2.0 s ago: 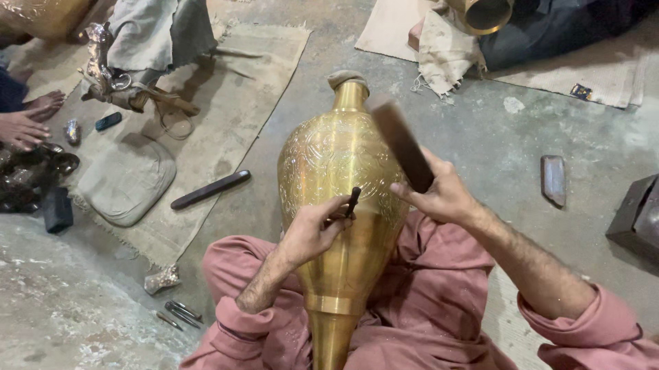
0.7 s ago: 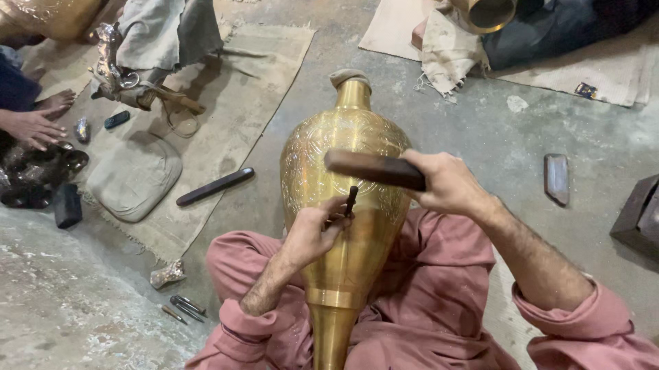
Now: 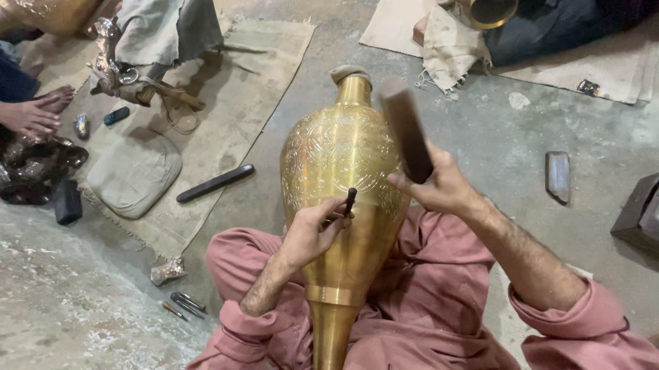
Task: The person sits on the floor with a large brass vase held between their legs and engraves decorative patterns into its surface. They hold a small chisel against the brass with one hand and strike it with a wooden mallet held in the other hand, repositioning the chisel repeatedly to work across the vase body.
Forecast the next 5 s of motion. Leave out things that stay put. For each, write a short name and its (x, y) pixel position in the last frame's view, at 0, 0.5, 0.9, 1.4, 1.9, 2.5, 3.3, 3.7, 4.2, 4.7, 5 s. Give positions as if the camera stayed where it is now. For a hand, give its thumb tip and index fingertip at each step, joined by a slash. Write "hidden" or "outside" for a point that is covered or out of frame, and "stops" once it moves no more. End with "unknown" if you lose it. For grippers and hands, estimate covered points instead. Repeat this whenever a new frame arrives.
small dark metal chisel: (349, 202) (349, 201) (347, 204) (345, 207) (345, 211) (345, 214) (341, 218) (343, 221) (342, 226) (294, 211) (287, 241)
flat wooden mallet bar: (411, 144) (391, 165) (402, 146) (405, 154) (409, 156) (399, 186) (395, 165) (390, 188) (389, 192) (401, 200) (404, 212)
left hand: (344, 222)/(347, 199) (343, 221)/(348, 197) (342, 224)/(344, 201) (342, 227)/(343, 204) (342, 232)/(342, 209) (341, 234)/(341, 207) (340, 239)/(339, 213) (338, 241)/(339, 216) (341, 243)/(341, 220) (311, 229)/(303, 210) (306, 253)/(297, 236)
right hand: (394, 182)/(395, 158) (398, 185)/(392, 165) (392, 182)/(392, 156) (393, 187)/(391, 163) (399, 190)/(399, 169) (403, 190)/(396, 176) (395, 198)/(388, 175) (399, 195)/(389, 179) (392, 206)/(387, 184) (406, 219)/(405, 199) (426, 223)/(412, 203)

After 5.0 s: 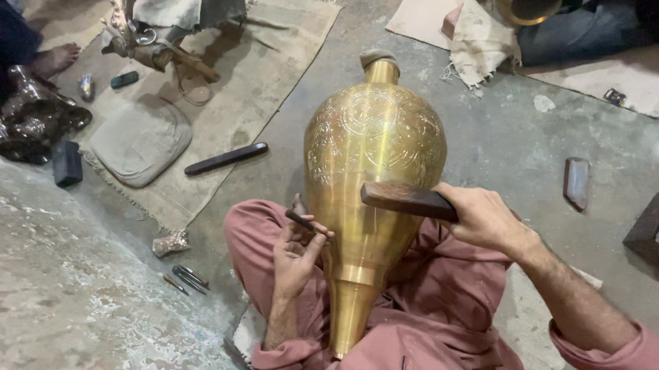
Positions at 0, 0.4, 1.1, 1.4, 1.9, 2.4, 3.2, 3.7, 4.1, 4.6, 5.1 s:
small dark metal chisel: (303, 222) (323, 215) (332, 212) (334, 214) (331, 214) (328, 219) (326, 226) (329, 234) (329, 236) (329, 231) (332, 231)
flat wooden mallet bar: (425, 203) (433, 182) (349, 160) (365, 169) (365, 160) (352, 164) (318, 174) (347, 186) (307, 189) (354, 182) (355, 179)
left hand: (321, 236)/(313, 218) (337, 232)/(330, 210) (343, 229)/(339, 209) (343, 229)/(338, 208) (343, 228)/(336, 209) (343, 233)/(334, 214) (344, 239)/(334, 224) stops
right hand: (447, 216)/(435, 195) (446, 187)/(432, 171) (377, 172)/(369, 158) (373, 173)/(360, 160) (373, 168)/(357, 156) (359, 168)/(344, 162) (358, 178)/(343, 165) (348, 185)/(339, 177) (331, 192)/(323, 178) (362, 180)/(346, 172) (353, 182)/(344, 174)

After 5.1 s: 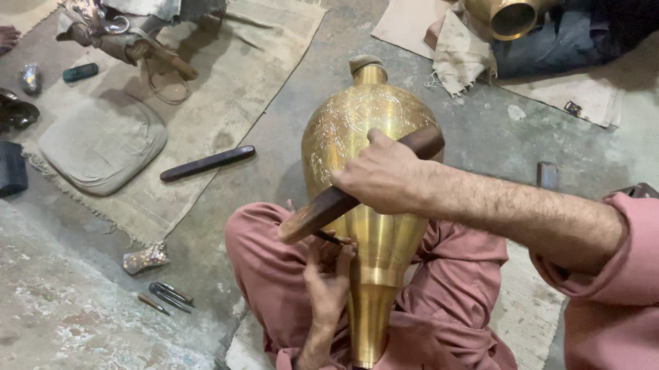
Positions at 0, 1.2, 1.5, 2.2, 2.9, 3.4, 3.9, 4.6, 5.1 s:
small dark metal chisel: (329, 238) (328, 252) (328, 252) (388, 222) (387, 226) (391, 228) (395, 233) (397, 242) (399, 248)
flat wooden mallet bar: (360, 185) (329, 212) (331, 214) (432, 242) (456, 219) (459, 221) (476, 231) (482, 246) (450, 257)
left hand: (346, 249)/(334, 234) (350, 256)/(340, 247) (352, 258)/(340, 249) (381, 241)/(390, 213) (378, 243)/(388, 219) (379, 245)/(395, 220) (378, 249)/(401, 227) (379, 253)/(399, 236) (378, 257)/(402, 242)
right hand: (358, 188)/(349, 180) (335, 210)/(332, 204) (345, 211)/(344, 204) (435, 269)/(438, 247) (463, 234)/(464, 211) (449, 236)/(456, 221) (453, 246)/(457, 227) (448, 258)/(460, 236) (449, 270)/(457, 257)

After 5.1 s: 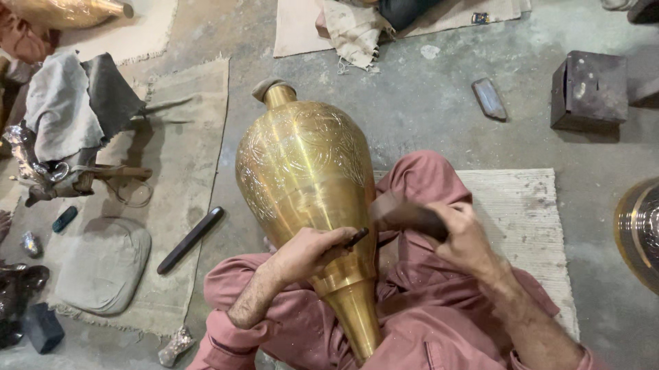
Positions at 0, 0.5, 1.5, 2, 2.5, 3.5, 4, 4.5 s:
small dark metal chisel: (356, 238) (354, 243) (356, 247) (358, 250) (358, 256) (349, 259) (249, 212) (283, 192)
flat wooden mallet bar: (420, 219) (426, 231) (448, 230) (458, 225) (460, 233) (409, 244) (442, 184) (392, 156)
left hand: (342, 256)/(356, 232) (337, 260)/(356, 239) (335, 257)/(356, 241) (338, 262)/(359, 245) (332, 267)/(357, 251) (328, 277)/(351, 261) (273, 224)/(261, 209) (298, 205)/(282, 185)
right hand: (426, 231)/(426, 215) (429, 235)/(433, 215) (427, 235)/(433, 221) (427, 235)/(432, 224) (430, 245)/(436, 220) (402, 247)/(413, 223) (421, 225)/(426, 212) (399, 190)/(399, 167)

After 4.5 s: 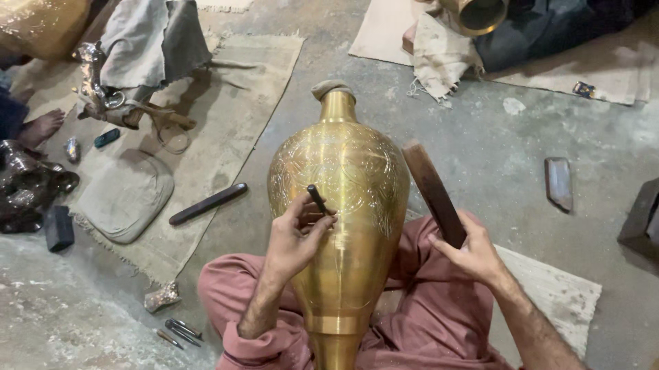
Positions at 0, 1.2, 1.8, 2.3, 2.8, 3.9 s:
small dark metal chisel: (318, 201) (337, 193) (339, 197) (336, 195) (338, 196) (340, 201)
flat wooden mallet bar: (439, 201) (363, 155) (369, 164) (357, 144) (357, 141) (368, 162)
left hand: (328, 221)/(319, 194) (340, 214)/(335, 190) (341, 215)/(334, 191) (337, 218)/(334, 190) (341, 219)/(334, 193) (342, 223)/(337, 195)
right hand: (432, 239)/(441, 215) (400, 170)/(391, 151) (406, 168)/(395, 150) (388, 175)/(387, 147) (386, 171)/(385, 152) (395, 177)/(392, 157)

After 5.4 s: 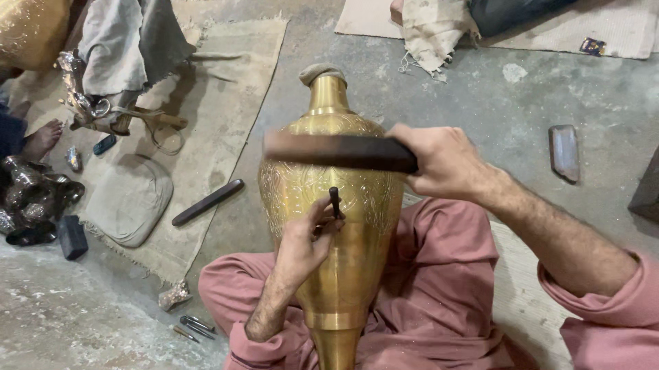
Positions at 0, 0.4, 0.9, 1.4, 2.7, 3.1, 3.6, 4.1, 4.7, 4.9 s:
small dark metal chisel: (336, 203) (338, 207) (338, 210) (338, 214) (340, 213) (341, 215) (341, 218) stops
flat wooden mallet bar: (364, 153) (365, 179) (364, 184) (366, 189) (405, 147) (396, 179) (404, 171) (425, 160) (412, 189) (414, 192)
left hand: (333, 226)/(331, 194) (333, 224)/(331, 193) (334, 229)/(333, 199) (334, 231)/(335, 203) (336, 234)/(338, 206) (339, 235)/(339, 211) (339, 236)/(340, 209) stops
right hand: (387, 173)/(391, 154) (396, 182)/(388, 162) (397, 187)/(388, 166) (395, 188)/(390, 169) (394, 185)/(394, 161) (405, 190)/(401, 174) (403, 187)/(406, 172) (407, 190)/(407, 173) (421, 193)/(414, 181) (418, 196)/(416, 185)

